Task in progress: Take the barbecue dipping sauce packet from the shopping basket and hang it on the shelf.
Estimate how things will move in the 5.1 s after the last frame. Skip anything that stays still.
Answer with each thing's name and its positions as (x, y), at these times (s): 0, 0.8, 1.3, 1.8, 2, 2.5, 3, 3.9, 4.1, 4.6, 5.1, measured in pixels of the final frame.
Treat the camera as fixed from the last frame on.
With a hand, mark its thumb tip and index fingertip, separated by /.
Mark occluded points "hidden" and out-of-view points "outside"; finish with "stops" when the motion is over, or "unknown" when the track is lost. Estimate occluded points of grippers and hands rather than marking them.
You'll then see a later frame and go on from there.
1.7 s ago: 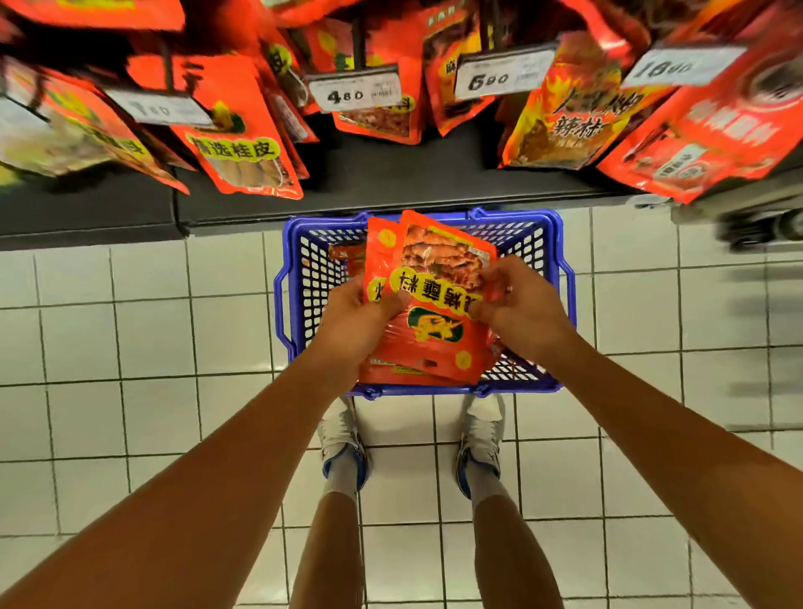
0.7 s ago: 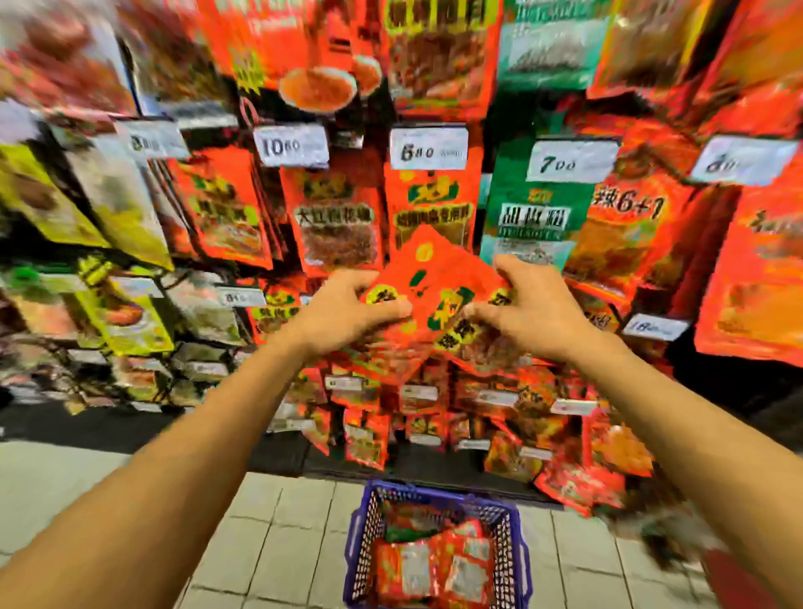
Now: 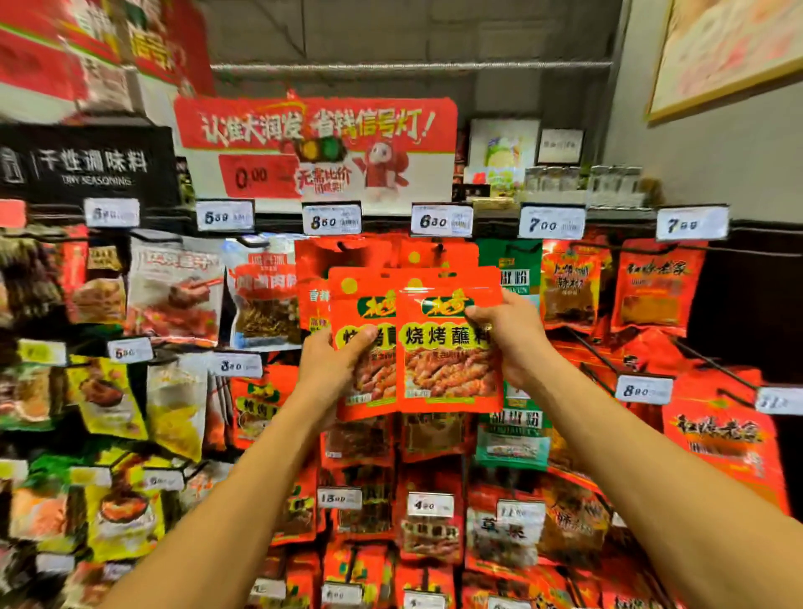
orange barbecue dipping sauce packet: (370, 345) (367, 325) (391, 319) (440, 311) (446, 304) (444, 314) (442, 305) (443, 300) (442, 294) (445, 293) (456, 294)
orange barbecue dipping sauce packet: (450, 340) (454, 309) (466, 308) hidden hidden hidden hidden hidden hidden hidden hidden
left hand: (371, 330)/(368, 334) (351, 281)/(355, 297) (377, 280)/(382, 294) (421, 254)/(429, 271) (423, 253)/(431, 267) (413, 258)/(421, 288) (416, 245)/(415, 272) (434, 307)/(413, 285) (430, 311)/(411, 276) (437, 308)/(414, 283) (434, 376)/(448, 379)
right hand: (464, 310)/(462, 299) (461, 258)/(464, 274) (465, 240)/(473, 272) (472, 242)/(476, 271) (473, 241)/(486, 268) (467, 251)/(480, 275) (474, 246)/(484, 270) (465, 275)/(461, 289) (464, 272)/(463, 283) (477, 285)/(473, 297) (552, 384)/(548, 393)

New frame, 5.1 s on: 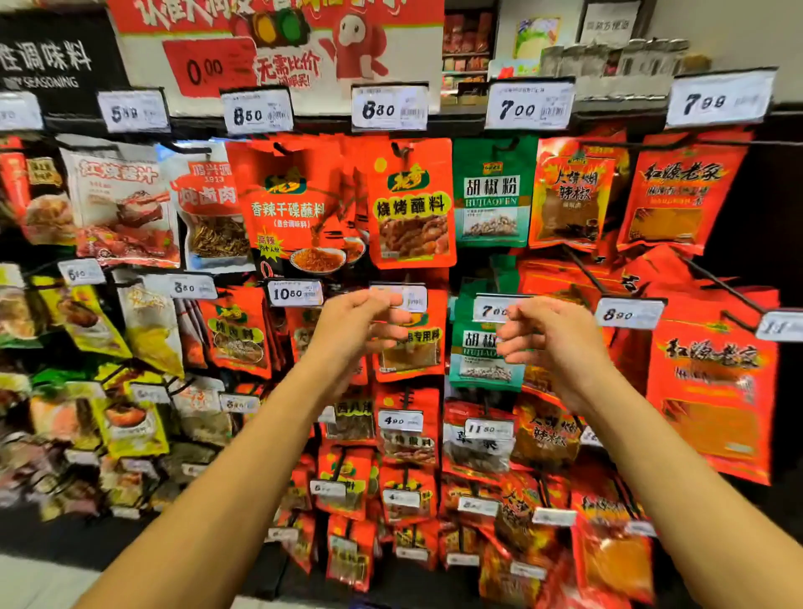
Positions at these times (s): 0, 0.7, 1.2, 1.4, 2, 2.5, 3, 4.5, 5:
orange barbecue dipping sauce packet: hidden outside outside outside outside outside outside outside (372, 520)
orange barbecue dipping sauce packet: hidden outside outside outside outside outside outside outside (426, 520)
left hand: (385, 299)/(401, 302) (395, 604)/(400, 605) outside unknown
right hand: (517, 309)/(510, 318) outside outside unknown

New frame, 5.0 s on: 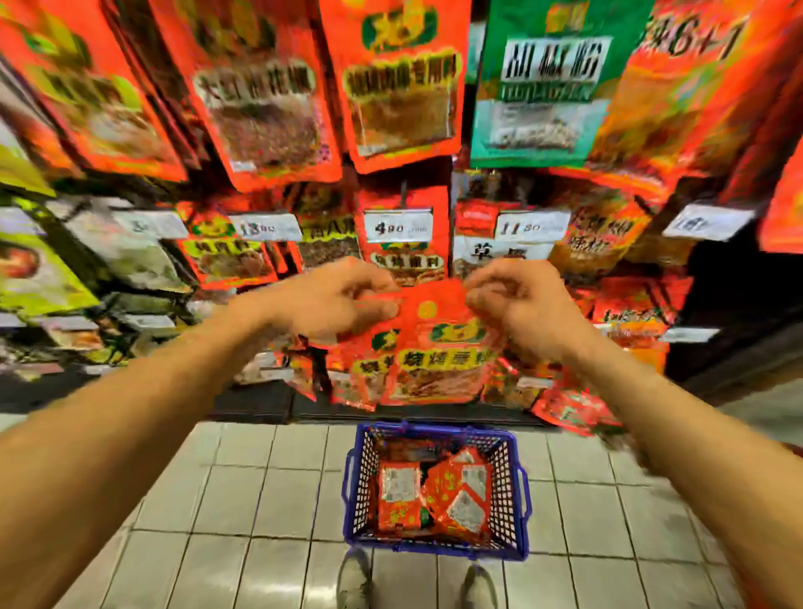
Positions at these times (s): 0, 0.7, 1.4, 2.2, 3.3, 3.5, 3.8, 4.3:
orange barbecue dipping sauce packet: (373, 355) outside outside outside outside outside outside outside
orange barbecue dipping sauce packet: (442, 348) outside outside outside hidden hidden hidden hidden

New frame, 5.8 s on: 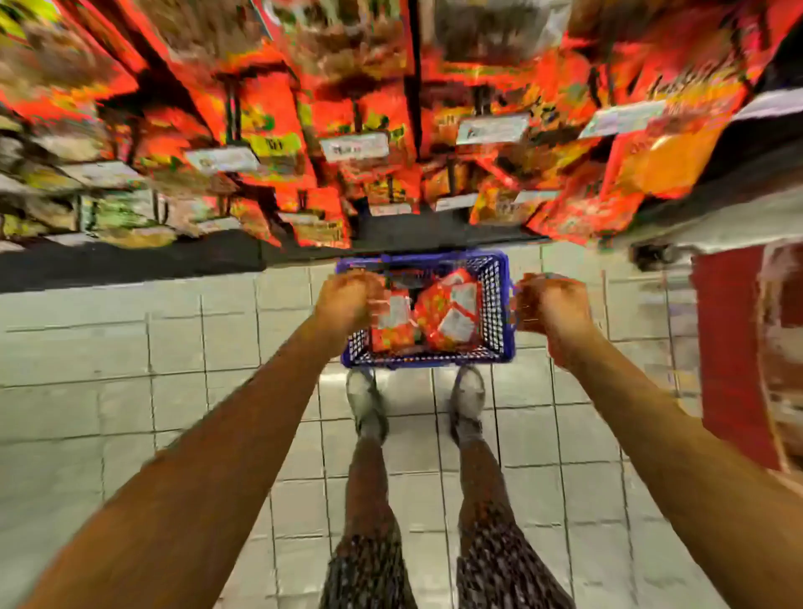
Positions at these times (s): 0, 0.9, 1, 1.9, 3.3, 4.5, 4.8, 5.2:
orange barbecue dipping sauce packet: (393, 320) (393, 318) (393, 318) (390, 304) hidden hidden hidden hidden
orange barbecue dipping sauce packet: (453, 326) (447, 329) (447, 329) (426, 313) hidden hidden hidden hidden
right hand: (524, 289)/(516, 294) (435, 358)/(431, 346) (428, 358)/(417, 346) (432, 308)/(433, 309) unknown

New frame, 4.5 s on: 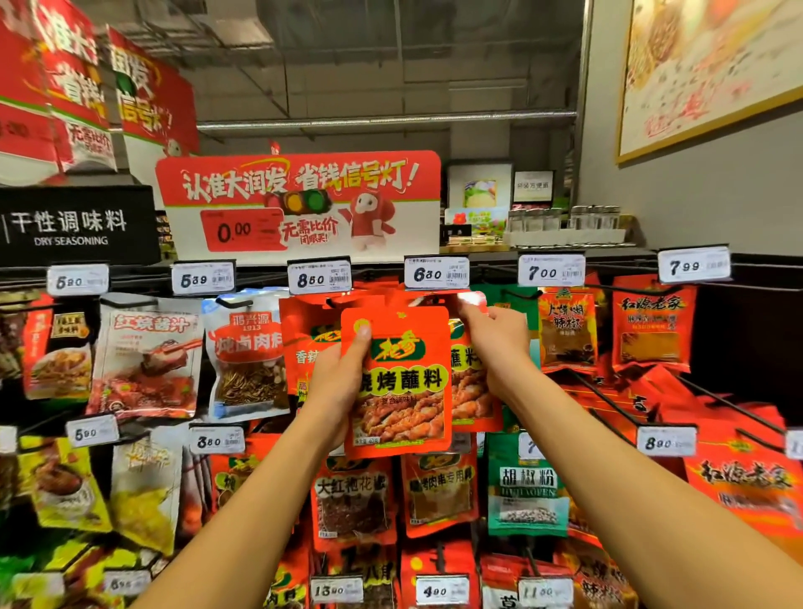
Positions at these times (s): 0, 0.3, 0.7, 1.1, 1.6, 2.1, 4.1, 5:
orange barbecue dipping sauce packet: (398, 380) (429, 368) (445, 363) (440, 360) (440, 361) (440, 343) hidden hidden
orange barbecue dipping sauce packet: (468, 364) (488, 372) hidden hidden hidden hidden hidden hidden
left hand: (367, 326)/(386, 345) (388, 312)/(406, 336) (401, 310)/(418, 327) (400, 298)/(405, 324) (419, 359)/(390, 333) (430, 356)/(403, 322) outside outside
right hand: (466, 306)/(479, 330) (476, 296)/(465, 332) (462, 294)/(474, 328) (461, 295)/(475, 329) (467, 332)/(471, 360) (462, 318)/(465, 330) outside outside

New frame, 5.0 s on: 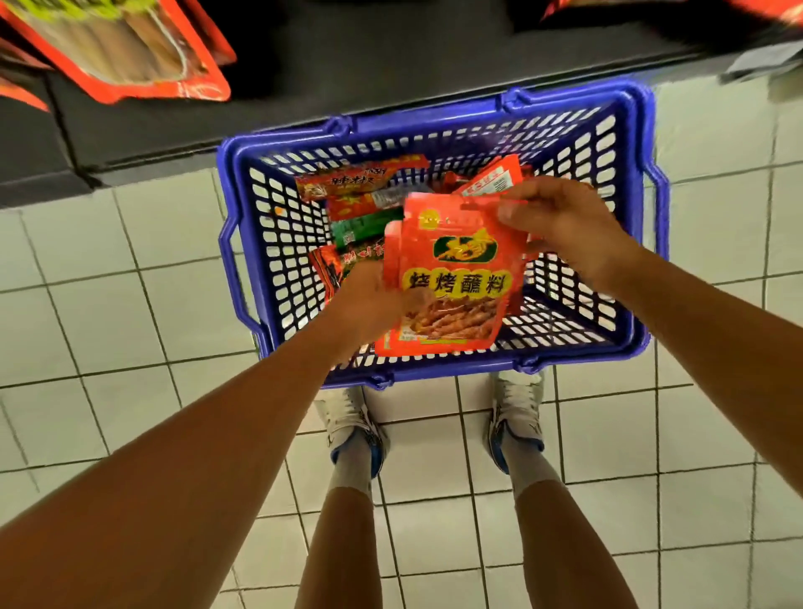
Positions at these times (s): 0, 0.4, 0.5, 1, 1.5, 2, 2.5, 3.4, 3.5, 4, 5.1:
orange barbecue dipping sauce packet: (394, 283) (378, 263) (367, 241) hidden hidden hidden hidden hidden hidden hidden hidden
orange barbecue dipping sauce packet: (457, 274) (493, 224) (522, 187) hidden hidden hidden hidden hidden hidden hidden hidden
left hand: (432, 294)/(429, 287) (396, 226)/(413, 227) (377, 198)/(407, 198) unknown
right hand: (494, 213)/(493, 209) (508, 191)/(508, 161) (544, 148)/(541, 113) unknown

